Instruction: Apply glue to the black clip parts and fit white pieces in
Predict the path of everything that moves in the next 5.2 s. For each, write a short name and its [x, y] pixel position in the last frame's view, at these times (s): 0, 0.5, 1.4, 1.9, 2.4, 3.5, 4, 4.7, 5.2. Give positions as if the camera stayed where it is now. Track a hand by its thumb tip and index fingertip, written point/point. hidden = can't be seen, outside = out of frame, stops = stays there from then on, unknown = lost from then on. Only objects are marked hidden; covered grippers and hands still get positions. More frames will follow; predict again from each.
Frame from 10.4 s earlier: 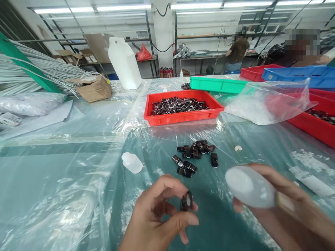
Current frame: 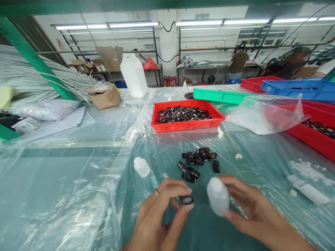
translucent glue squeeze bottle: [218, 197] [205, 227] stops
black clip part: [186, 200] [177, 183] [197, 202] hidden hidden hidden [216, 108] [212, 122] [217, 130]
small white insert piece: [239, 156] [238, 156] [213, 169] [244, 127] [222, 136] [244, 150] stops
left hand: [183, 199]/[190, 194] [178, 188]/[182, 181] [203, 205]/[206, 192] unknown
right hand: [221, 210]/[213, 184] [242, 162]/[234, 159] [257, 204]/[232, 188] unknown

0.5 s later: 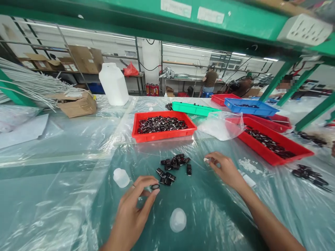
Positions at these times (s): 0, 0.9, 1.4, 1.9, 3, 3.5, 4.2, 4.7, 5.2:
black clip part: [155, 187] [163, 192] [190, 141] [177, 139] [161, 136] [169, 138] [175, 140] [179, 145] [186, 145]
small white insert piece: [206, 160] [181, 172] [192, 143] [181, 150] [206, 155] stops
left hand: [156, 190]/[159, 184] [165, 193]/[170, 186] [193, 146]/[202, 142] [180, 147]/[192, 138] [155, 142]/[165, 129] unknown
right hand: [206, 164]/[201, 163] [188, 185]/[181, 180] [211, 132]/[207, 125] [196, 140]/[187, 130] [240, 161]/[240, 158] [246, 169]/[247, 165] [252, 172]/[253, 171] [231, 159]/[222, 158] [206, 145]/[198, 141]

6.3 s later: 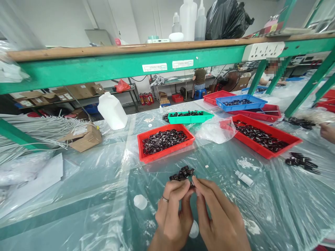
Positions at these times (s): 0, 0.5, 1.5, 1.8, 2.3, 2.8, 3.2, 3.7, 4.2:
black clip part: [191, 187] [188, 189] [186, 191] [186, 196] [188, 198] [183, 199] [185, 200] stops
small white insert piece: [192, 184] [191, 188] [187, 189] [189, 196] [190, 196] [185, 197] [189, 199] [190, 203] [189, 199]
left hand: [185, 189]/[193, 185] [183, 193]/[187, 190] [179, 192]/[185, 191] [181, 198]/[186, 197] [188, 199]/[190, 199] [182, 198]/[185, 199] [188, 204]/[188, 200] [190, 207]/[188, 203] [190, 203]/[189, 202]
right hand: [201, 193]/[192, 181] [198, 193]/[189, 185] [196, 200]/[186, 184] [198, 201]/[186, 197] [202, 204]/[191, 190] [195, 205]/[183, 192] [196, 206]/[185, 196] [197, 202]/[192, 203] [199, 202]/[193, 204]

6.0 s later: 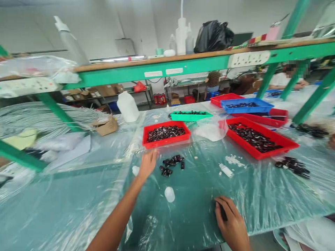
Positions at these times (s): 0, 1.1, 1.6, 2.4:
translucent glue squeeze bottle: [170, 195] [171, 168] [175, 168] [180, 177]
black clip part: hidden [161, 172] [161, 177] [163, 179]
left hand: [159, 152]/[157, 149] [166, 174]/[164, 172] [166, 176]/[164, 178] [164, 181]/[167, 174]
right hand: [216, 205]/[214, 199] [170, 174]/[170, 168] [175, 171]/[172, 165] [181, 180]/[177, 171]

